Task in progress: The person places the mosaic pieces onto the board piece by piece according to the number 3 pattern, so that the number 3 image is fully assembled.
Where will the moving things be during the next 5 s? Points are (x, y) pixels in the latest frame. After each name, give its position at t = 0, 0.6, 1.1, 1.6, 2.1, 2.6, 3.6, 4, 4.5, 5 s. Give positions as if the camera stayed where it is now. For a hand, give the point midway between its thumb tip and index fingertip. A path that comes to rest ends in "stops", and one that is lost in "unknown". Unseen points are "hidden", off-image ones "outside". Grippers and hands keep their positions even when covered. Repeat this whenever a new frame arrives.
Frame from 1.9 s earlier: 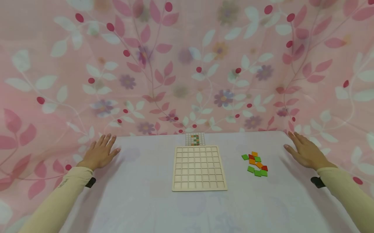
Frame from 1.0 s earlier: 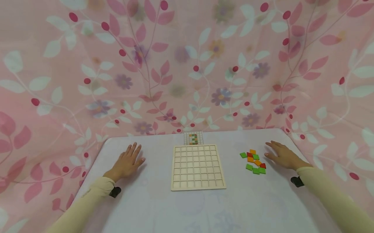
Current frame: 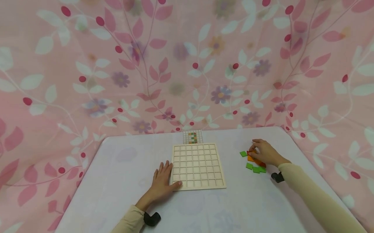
red mosaic tile with a cut corner: (249, 153) (249, 153) (248, 150) (237, 146) (222, 147) (208, 150) (201, 152) stops
left hand: (175, 174) (169, 167) stops
right hand: (249, 155) (249, 156) (248, 152) (238, 148) (223, 149) (207, 151) (200, 153) stops

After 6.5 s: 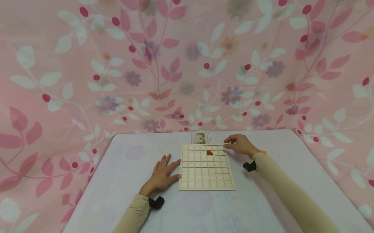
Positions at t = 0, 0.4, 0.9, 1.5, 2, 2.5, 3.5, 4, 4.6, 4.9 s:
green square mosaic tile: (252, 156) (252, 156) (252, 156) (252, 156) (251, 155) (248, 155) (222, 149) (209, 148) (203, 150) (202, 152)
right hand: (224, 145) (245, 150) (251, 156) (253, 157) (252, 158) (251, 157) (225, 150) (212, 150) (204, 152) (203, 153)

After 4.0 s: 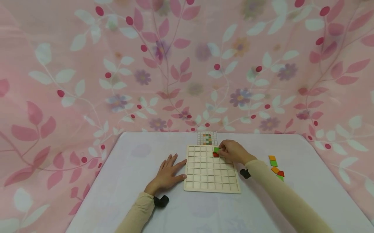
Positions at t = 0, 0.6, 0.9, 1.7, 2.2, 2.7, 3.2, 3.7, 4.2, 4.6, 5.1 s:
green square mosaic tile: (216, 150) (210, 151) (208, 153) stops
right hand: (218, 152) (211, 153) stops

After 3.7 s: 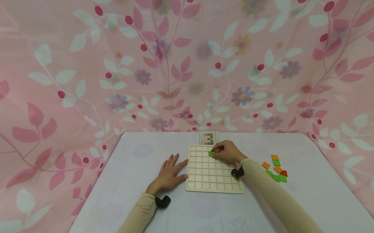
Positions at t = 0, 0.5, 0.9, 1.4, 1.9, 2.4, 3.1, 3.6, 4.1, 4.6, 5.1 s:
right hand: (211, 155) (212, 155) (212, 155) (212, 155) (212, 156) (224, 153) (257, 159) (267, 168) (261, 165) stops

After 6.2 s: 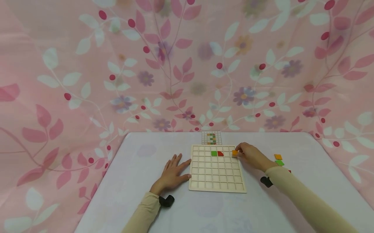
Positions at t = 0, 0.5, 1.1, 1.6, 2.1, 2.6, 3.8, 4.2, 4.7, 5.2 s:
orange square mosaic tile: (235, 153) (220, 150) (211, 151) (207, 152) stops
right hand: (236, 154) (221, 151) (212, 152) (207, 153) (206, 154) (206, 155) (207, 154) (207, 154) (214, 151) (239, 150)

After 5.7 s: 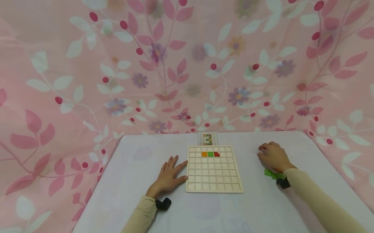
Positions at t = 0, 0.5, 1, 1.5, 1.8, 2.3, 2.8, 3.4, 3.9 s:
green square mosaic tile: (275, 162) (275, 162) (275, 162) (273, 162) (272, 161) (267, 160) (250, 155) (229, 154) (220, 158)
right hand: (258, 153) (267, 159) (274, 163) (274, 164) (275, 166) (270, 163) (253, 157) (232, 155) (222, 159)

